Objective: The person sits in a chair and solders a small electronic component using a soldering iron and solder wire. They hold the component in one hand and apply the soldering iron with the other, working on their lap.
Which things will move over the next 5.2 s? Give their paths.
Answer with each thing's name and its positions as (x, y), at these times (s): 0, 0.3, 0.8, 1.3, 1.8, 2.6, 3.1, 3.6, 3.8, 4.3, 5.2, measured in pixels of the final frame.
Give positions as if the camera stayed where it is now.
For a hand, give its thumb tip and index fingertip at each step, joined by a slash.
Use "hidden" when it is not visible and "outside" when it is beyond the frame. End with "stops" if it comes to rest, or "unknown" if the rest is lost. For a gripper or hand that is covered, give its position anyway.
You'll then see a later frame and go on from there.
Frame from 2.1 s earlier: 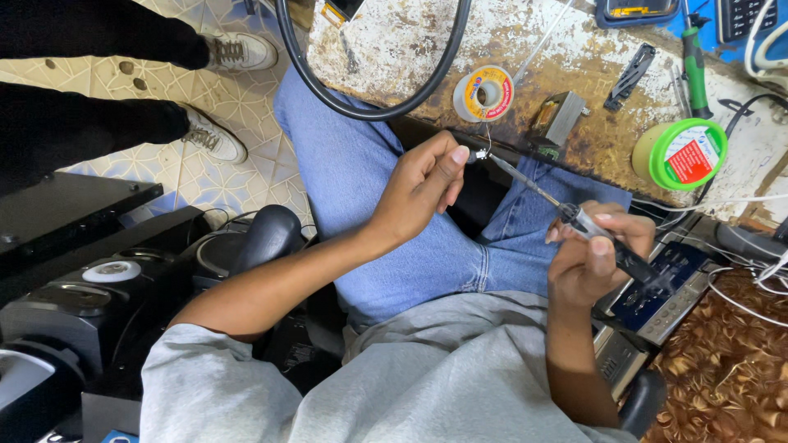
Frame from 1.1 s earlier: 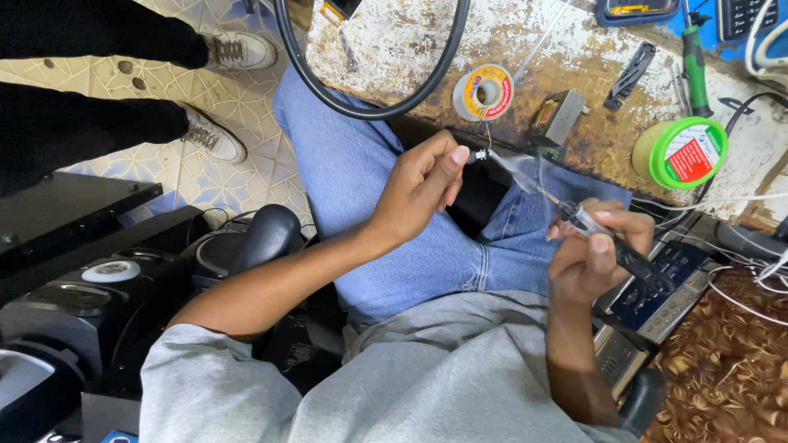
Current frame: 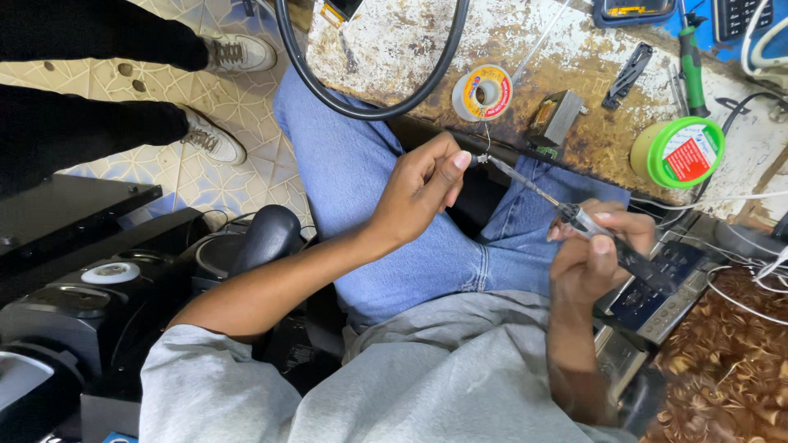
right hand: (602, 236)/(600, 223) (603, 239)/(601, 223) (605, 240)/(603, 223) (590, 251)/(600, 234) stops

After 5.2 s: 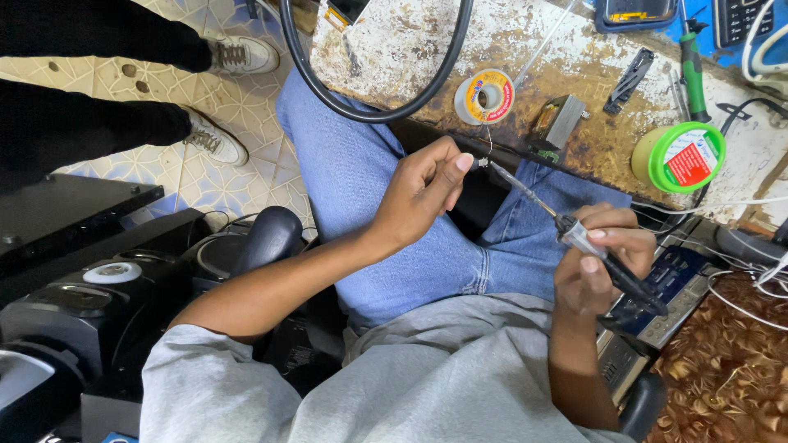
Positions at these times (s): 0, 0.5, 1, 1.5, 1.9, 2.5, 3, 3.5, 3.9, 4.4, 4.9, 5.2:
soldering iron with black handle: (581, 240) (579, 238) (579, 238) (585, 236) (587, 224) (584, 224) (585, 224) (583, 243) (574, 243) stops
small electronic component with metal pins: (481, 162) (481, 163) (481, 163) (474, 158) (462, 148) (463, 150) (464, 151) (473, 162) stops
left hand: (468, 158)/(451, 187) (466, 158)/(452, 188) (468, 158)/(451, 188) (461, 153)/(447, 185) (449, 143)/(431, 180) (451, 143)/(432, 181) (452, 144)/(434, 182) (459, 154)/(444, 188) stops
right hand: (588, 257)/(598, 243) (587, 257)/(597, 243) (586, 256)/(598, 242) (594, 253)/(603, 237) (598, 240)/(601, 225) (597, 235)/(598, 222) (598, 235)/(600, 222) (593, 259)/(598, 240) (582, 262)/(592, 246) stops

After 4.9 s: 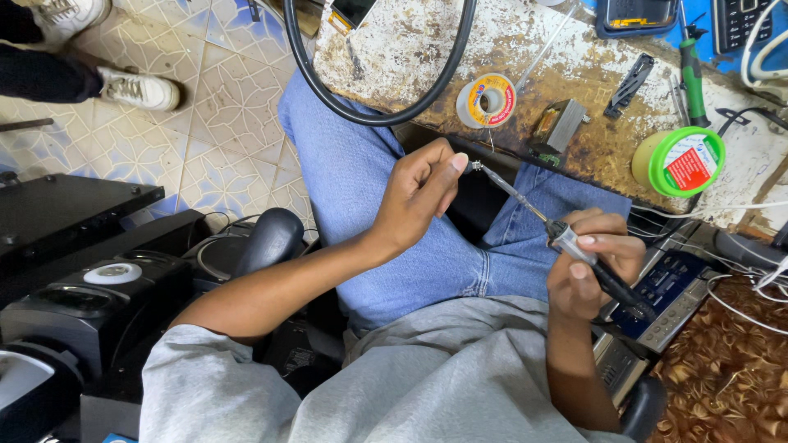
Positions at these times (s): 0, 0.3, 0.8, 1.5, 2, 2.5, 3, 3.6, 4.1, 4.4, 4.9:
soldering iron with black handle: (571, 245) (571, 244) (572, 245) (588, 251) (632, 258) outside outside outside (632, 278) (597, 278) (579, 276)
small electronic component with metal pins: (474, 165) (474, 164) (475, 166) (470, 164) (466, 168) (464, 155) (470, 159) (469, 152) (457, 155) (462, 162) (468, 173)
left hand: (461, 158)/(445, 191) (462, 158)/(446, 191) (462, 159)/(444, 191) (458, 156)/(441, 194) (458, 157)/(437, 191) (451, 148)/(437, 182) (457, 156)/(459, 183) (454, 151)/(460, 176) (440, 151)/(442, 177) (445, 161)/(440, 187) (454, 174)/(445, 196)
right hand: (578, 262)/(588, 248) (580, 263)/(590, 248) (579, 263)/(588, 248) (594, 270)/(601, 246) (636, 277)/(650, 249) outside unknown

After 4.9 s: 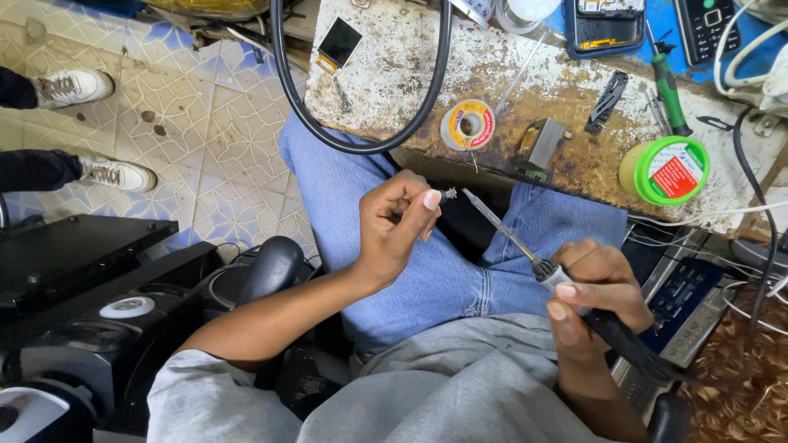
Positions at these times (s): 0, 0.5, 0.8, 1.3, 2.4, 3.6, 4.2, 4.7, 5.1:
soldering iron with black handle: (561, 285) (556, 287) (556, 287) (556, 287) (558, 289) (558, 287) (566, 282) (569, 268) (609, 239)
small electronic component with metal pins: (449, 193) (452, 197) (453, 197) (452, 197) (454, 198) (455, 199) (454, 195) (457, 195) (465, 183)
left hand: (436, 194)/(430, 216) (439, 199)/(433, 220) (439, 199)/(432, 220) (440, 199)/(432, 220) (440, 200)/(432, 221) (442, 200)/(433, 221) (441, 196)/(434, 218) (442, 188)/(437, 216) (454, 179)/(444, 199)
right hand: (557, 302)/(566, 291) (554, 305)/(563, 294) (553, 306)/(564, 296) (554, 307)/(565, 297) (555, 310)/(564, 298) (555, 307)/(566, 296) (563, 301)/(572, 289) (570, 284)/(586, 271) (651, 267)/(625, 233)

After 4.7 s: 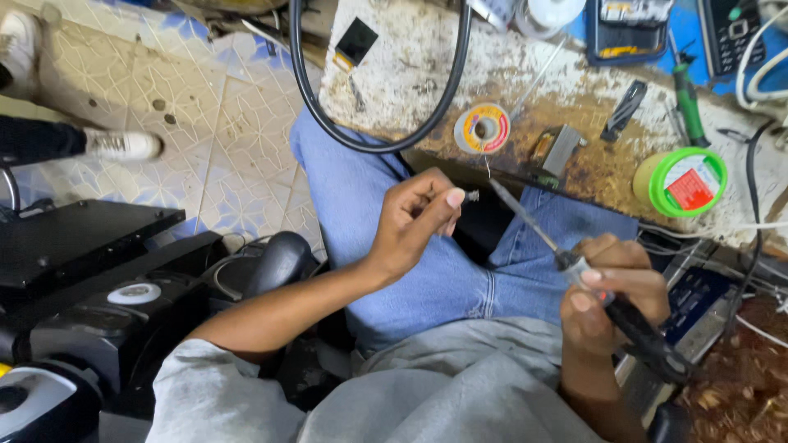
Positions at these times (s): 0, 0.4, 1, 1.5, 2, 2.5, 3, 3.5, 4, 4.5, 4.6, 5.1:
soldering iron with black handle: (582, 274) (624, 246) (591, 256) (584, 258) stops
small electronic component with metal pins: (472, 196) (480, 184) (488, 182) stops
left hand: (457, 188)/(450, 215) (468, 179)/(457, 198) (476, 178)/(465, 194) stops
right hand: (583, 290)/(599, 278) (667, 277)/(640, 240) (598, 269)/(602, 256) (585, 271)/(593, 260) (583, 273)/(589, 259) (584, 273)/(586, 259) stops

